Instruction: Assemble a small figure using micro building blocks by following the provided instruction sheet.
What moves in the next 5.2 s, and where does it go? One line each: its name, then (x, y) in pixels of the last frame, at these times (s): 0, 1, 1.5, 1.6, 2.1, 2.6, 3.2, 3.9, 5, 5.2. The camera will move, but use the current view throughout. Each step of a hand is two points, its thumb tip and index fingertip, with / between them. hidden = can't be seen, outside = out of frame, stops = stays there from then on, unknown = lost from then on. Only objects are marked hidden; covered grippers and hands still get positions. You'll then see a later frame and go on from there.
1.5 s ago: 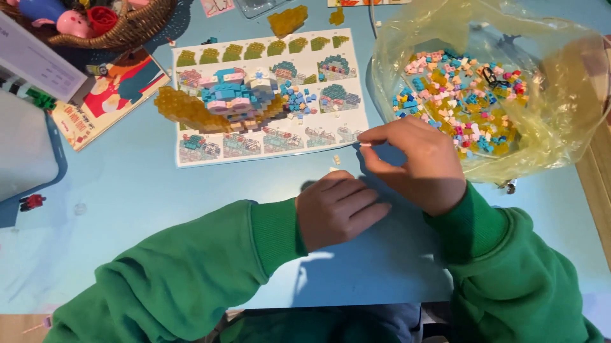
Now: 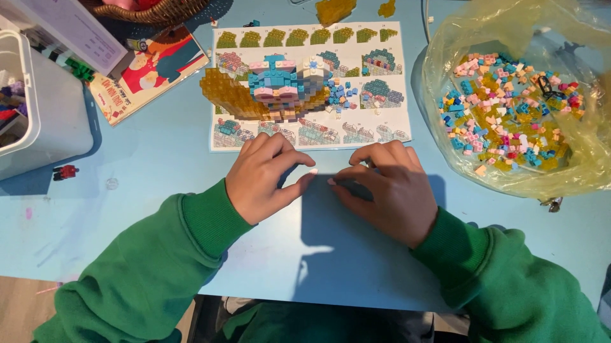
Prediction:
small pink micro brick: (331, 181) (315, 177) stops
small pink micro brick: (313, 171) (315, 175) hidden hidden hidden hidden (281, 166) stops
small white micro brick: hidden hidden hidden hidden hidden hidden (405, 178) (380, 188) (394, 192) (393, 200)
left hand: (308, 173)/(309, 164) (315, 175)/(313, 170) (289, 173)/(290, 156) (303, 180)/(301, 162) (316, 177)/(313, 171) (348, 199)/(350, 192) (377, 188)/(389, 159) (374, 198)/(377, 185) (377, 195)/(387, 182) (380, 201)/(389, 190)
right hand: (340, 185)/(340, 177) (387, 146)/(388, 142) (568, 84)/(563, 84) (560, 87)/(555, 86) (539, 122)/(531, 117) (495, 133)/(493, 124) (405, 185)/(407, 175) (393, 194)/(386, 179) (405, 197)/(403, 187) (401, 203)/(403, 194)

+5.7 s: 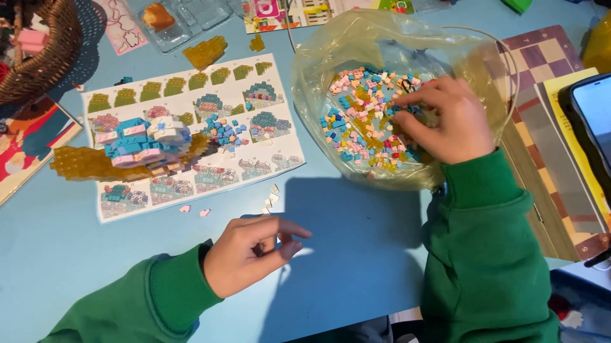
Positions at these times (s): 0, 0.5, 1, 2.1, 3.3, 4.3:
left hand: (296, 242)/(308, 233) (298, 247)/(265, 262) (301, 248)/(308, 248) (301, 252)/(310, 253) (303, 252)/(310, 253) (300, 251)/(308, 249)
right hand: (397, 115)/(398, 103) (371, 121)/(344, 107) (364, 143)/(353, 130) (399, 112)/(388, 100) (422, 91)/(421, 83) (346, 182)/(342, 168)

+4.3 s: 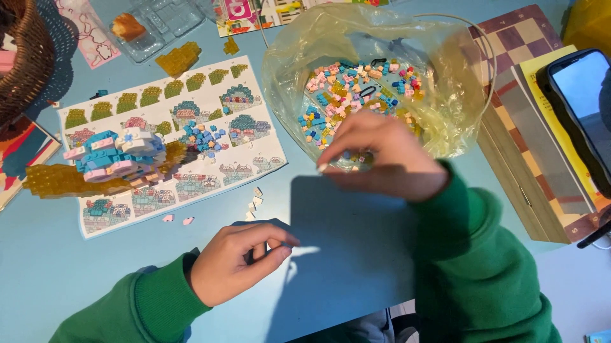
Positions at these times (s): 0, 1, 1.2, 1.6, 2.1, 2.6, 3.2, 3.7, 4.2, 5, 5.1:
small white micro brick: (322, 168) (303, 198) hidden hidden hidden hidden hidden hidden hidden hidden hidden
left hand: (286, 249)/(294, 246) (313, 262)/(319, 224) (318, 269)/(319, 213) (315, 270)/(320, 227) (312, 274)/(321, 230) (308, 272)/(317, 225) (308, 274)/(315, 226) (309, 273)/(313, 233) (309, 275)/(314, 235) stops
right hand: (327, 176)/(321, 163) (385, 101)/(393, 105) (367, 110)/(362, 97) (351, 102)/(343, 86) (344, 84)/(335, 83) (321, 86)/(322, 83) (368, 78)/(368, 78) (427, 93)/(417, 86) (378, 92)/(362, 64) (391, 112)/(370, 98) (402, 101)/(384, 93)

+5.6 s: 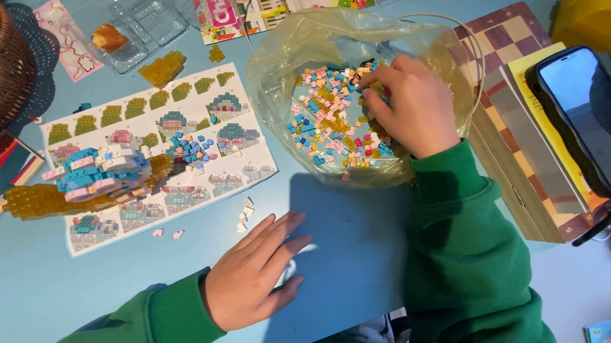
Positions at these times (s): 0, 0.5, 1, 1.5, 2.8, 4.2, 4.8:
small white micro brick: hidden (351, 75) (268, 163) hidden (243, 241) (277, 199) (277, 199)
left hand: (300, 279)/(308, 242) (287, 259)/(301, 246) (250, 260)/(270, 254) (220, 247)/(228, 245) (227, 248)/(209, 246) (218, 256)/(218, 246) (218, 259)/(218, 249)
right hand: (371, 89)/(367, 85) (361, 79)/(362, 78) (275, 167)/(273, 165) (252, 250)/(246, 244) (247, 247)/(238, 240) (314, 107)/(301, 91) (334, 123)/(329, 125)

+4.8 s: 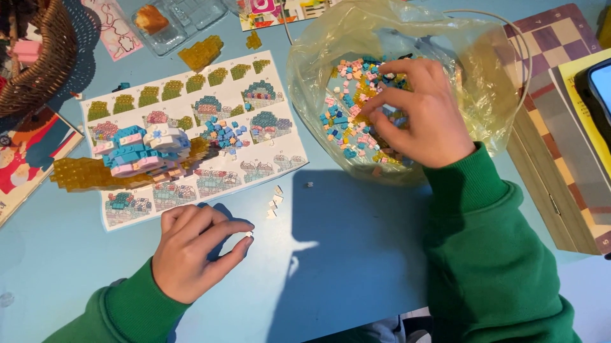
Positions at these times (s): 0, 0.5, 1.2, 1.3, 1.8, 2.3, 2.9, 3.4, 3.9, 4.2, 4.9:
small white micro brick: (249, 233) (249, 235) (249, 236) (248, 236) (249, 236) (249, 237) (248, 239) (255, 251) (255, 251) (256, 251) (260, 249)
yellow plastic bag of micro bricks: (401, 89) (401, 89) (398, 95) (398, 96) (396, 92) (396, 94) (396, 94) (392, 94) (390, 93) (385, 97) (385, 97)
left hand: (248, 241)/(249, 231) (248, 242)/(249, 233) (247, 243)/(248, 233) (246, 242)/(247, 234) (246, 244)/(247, 234) (247, 244)/(247, 234) (246, 244)/(248, 236) (252, 257)/(255, 245) (254, 259)/(257, 245) (254, 259)/(256, 245) (257, 255)/(260, 243)
right hand: (375, 112)/(368, 113) (355, 128)/(349, 121) (435, 101)/(435, 97) (451, 113)/(456, 105) (471, 119)/(467, 118) (438, 156)/(445, 130) (421, 108)/(421, 105) (459, 101)/(469, 50) (477, 94)/(450, 75) (446, 157)/(416, 152) (383, 95)/(382, 64)

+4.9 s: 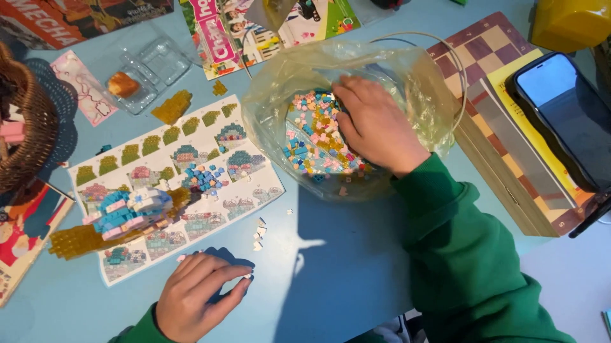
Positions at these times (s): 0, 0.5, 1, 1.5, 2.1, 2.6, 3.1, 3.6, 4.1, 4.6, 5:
joined blue and white micro bricks: hidden hidden hidden (320, 92) (315, 122) (313, 136) (256, 168) (223, 200) (223, 204) (215, 201) (217, 202)
left hand: (246, 282)/(248, 270) (249, 279)/(252, 269) (251, 277)/(255, 265) (248, 274)/(251, 265) (246, 269)/(247, 261) (247, 268)/(247, 256) (238, 245)/(229, 229) (218, 208)/(219, 198) (221, 208)/(221, 202) (209, 208)/(209, 202) (213, 208)/(212, 203)
right hand: (340, 114)/(334, 85) (343, 123)/(321, 112) (339, 107)/(333, 97) (323, 96)/(320, 91) (325, 123)/(319, 128) (323, 137)/(317, 138) (265, 170)/(261, 169) (229, 207)/(228, 195) (226, 194)/(224, 192) (223, 196)/(221, 190) (224, 199)/(220, 193)

